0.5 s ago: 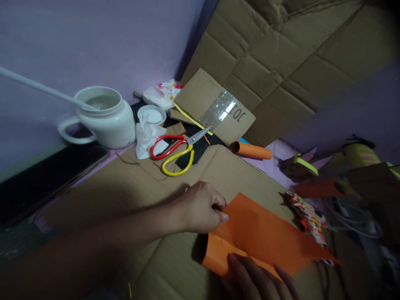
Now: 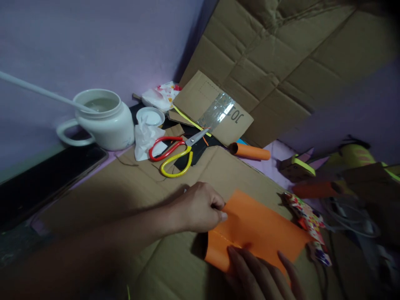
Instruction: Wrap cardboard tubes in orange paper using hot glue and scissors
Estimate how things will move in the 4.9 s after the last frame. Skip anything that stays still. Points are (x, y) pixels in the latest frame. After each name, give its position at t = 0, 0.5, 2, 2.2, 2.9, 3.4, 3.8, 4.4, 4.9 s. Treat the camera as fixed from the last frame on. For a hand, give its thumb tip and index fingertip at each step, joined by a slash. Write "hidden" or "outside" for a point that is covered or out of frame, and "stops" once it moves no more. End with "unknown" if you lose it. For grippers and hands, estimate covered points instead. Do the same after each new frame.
orange paper sheet partly rolled around a cardboard tube: (256, 235) (256, 230) (258, 233) (265, 242) (257, 242) (258, 242) (267, 203) (352, 256) (321, 247)
left hand: (222, 216)/(206, 212) (223, 217)/(206, 213) (227, 229)/(216, 223) (226, 228)/(218, 222) (227, 225)/(224, 220) (235, 232)/(232, 221) (251, 226)/(229, 193) (320, 288)/(280, 254) (293, 273)/(269, 230)

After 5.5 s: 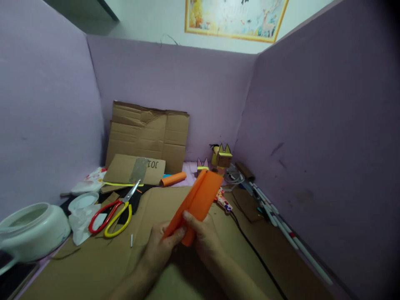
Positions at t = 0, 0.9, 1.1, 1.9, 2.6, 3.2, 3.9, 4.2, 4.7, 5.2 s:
left hand: (188, 224)/(185, 231) (188, 224)/(182, 237) (189, 224)/(185, 231) (187, 228)/(184, 232) (188, 229)/(185, 230) (188, 228)/(185, 232) (191, 228)/(185, 234) (189, 228)/(186, 231) (190, 235)/(188, 221) (189, 237)/(189, 219)
right hand: (185, 212)/(184, 207) (184, 212)/(183, 207) (183, 213)/(182, 207) (183, 215)/(181, 207) (182, 216)/(181, 209) (181, 217)/(180, 209) (182, 217)/(181, 209) (186, 213)/(186, 207) (189, 211)/(193, 207) (188, 210)/(193, 205)

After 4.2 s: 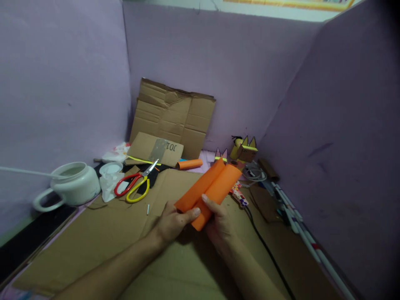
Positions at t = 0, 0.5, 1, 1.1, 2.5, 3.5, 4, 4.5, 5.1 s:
orange paper sheet partly rolled around a cardboard tube: (211, 191) (216, 194) (215, 193) (216, 193) (228, 197) (207, 220) (208, 227) (205, 226) (208, 219)
left hand: (203, 210)/(199, 213) (205, 217)/(203, 204) (203, 218)/(204, 202) (202, 217)/(203, 203) (193, 214)/(195, 204) (191, 212)/(193, 219) (191, 218)/(178, 228) (190, 216)/(176, 226) (191, 243)/(194, 229)
right hand: (202, 196)/(202, 191) (205, 195)/(209, 192) (204, 194)/(209, 190) (204, 194)/(208, 190) (216, 197)/(212, 188) (209, 269)/(212, 275) (194, 259)/(189, 240) (196, 257)/(191, 241) (199, 237)/(198, 229)

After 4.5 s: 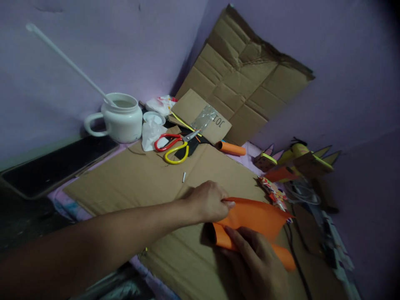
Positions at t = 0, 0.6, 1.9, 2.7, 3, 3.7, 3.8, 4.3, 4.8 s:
orange paper sheet partly rolled around a cardboard tube: (253, 225) (262, 220) (289, 202) (291, 204) (294, 204) (295, 200) (294, 201) (316, 206) (305, 207)
left hand: (232, 204)/(217, 208) (235, 236)/(235, 220) (255, 195)/(246, 196) (273, 224)/(258, 207) (277, 227)/(261, 208) (276, 226)/(254, 211) (275, 226)/(251, 210) (196, 156)/(192, 148) (180, 156)/(183, 145)
right hand: (227, 247)/(226, 229) (241, 232)/(241, 223) (291, 217)/(277, 199) (306, 213)/(293, 204) (311, 215)/(295, 202) (293, 219)/(282, 202) (293, 218)/(279, 203) (302, 216)/(283, 202) (297, 213)/(293, 205)

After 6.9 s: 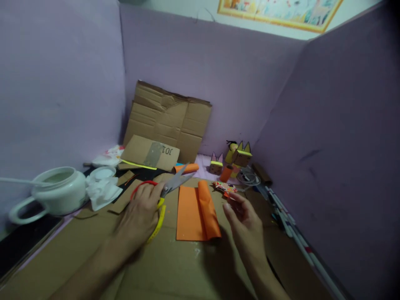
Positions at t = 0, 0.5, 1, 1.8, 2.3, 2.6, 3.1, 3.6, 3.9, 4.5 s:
orange paper sheet partly rolled around a cardboard tube: (197, 212) (195, 214) (256, 193) (240, 194) (246, 196) (243, 195) (238, 194) (239, 195) (231, 186) (225, 188)
scissors with red and yellow handles: (158, 196) (132, 190) (176, 222) (180, 226) (181, 226) (181, 225) (182, 227) stops
left hand: (155, 203)/(165, 185) (151, 186)/(157, 178) (172, 226)/(184, 205) (177, 233)/(188, 212) (178, 234)/(191, 213) (179, 233)/(192, 213) (174, 234)/(192, 212) (178, 235)/(195, 218) (173, 235)/(189, 215) (171, 236)/(189, 215)
right hand: (223, 202)/(227, 193) (199, 216)/(207, 209) (244, 200)/(244, 194) (224, 208)/(229, 198) (222, 212)/(231, 203) (221, 212)/(230, 198) (223, 211)/(230, 194) (224, 211)/(231, 197) (223, 211)/(230, 195) (219, 216)/(226, 202)

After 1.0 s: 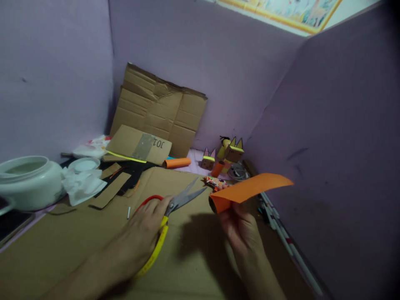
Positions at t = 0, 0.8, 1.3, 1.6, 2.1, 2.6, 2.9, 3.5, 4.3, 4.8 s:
orange paper sheet partly rolled around a cardboard tube: (248, 190) (232, 191) (238, 193) (234, 191) (230, 190) (230, 191) (223, 182) (216, 183) (214, 183) (211, 185)
scissors with red and yellow handles: (162, 219) (167, 223) (167, 223) (166, 223) (166, 224) (166, 226) (165, 225) (165, 227) stops
left hand: (159, 222)/(173, 201) (164, 230)/(178, 208) (165, 230)/(180, 209) (166, 230)/(181, 209) (162, 230)/(181, 208) (165, 232)/(184, 214) (160, 231)/(178, 211) (158, 233)/(178, 211) (160, 234)/(176, 216) (158, 235)/(173, 223)
right hand: (234, 197)/(234, 190) (214, 204)/(220, 194) (212, 208)/(222, 199) (211, 208)/(220, 194) (213, 208)/(221, 190) (214, 208)/(222, 193) (214, 207)/(221, 191) (209, 213)/(216, 198) (205, 216)/(210, 200) (203, 217)/(208, 200)

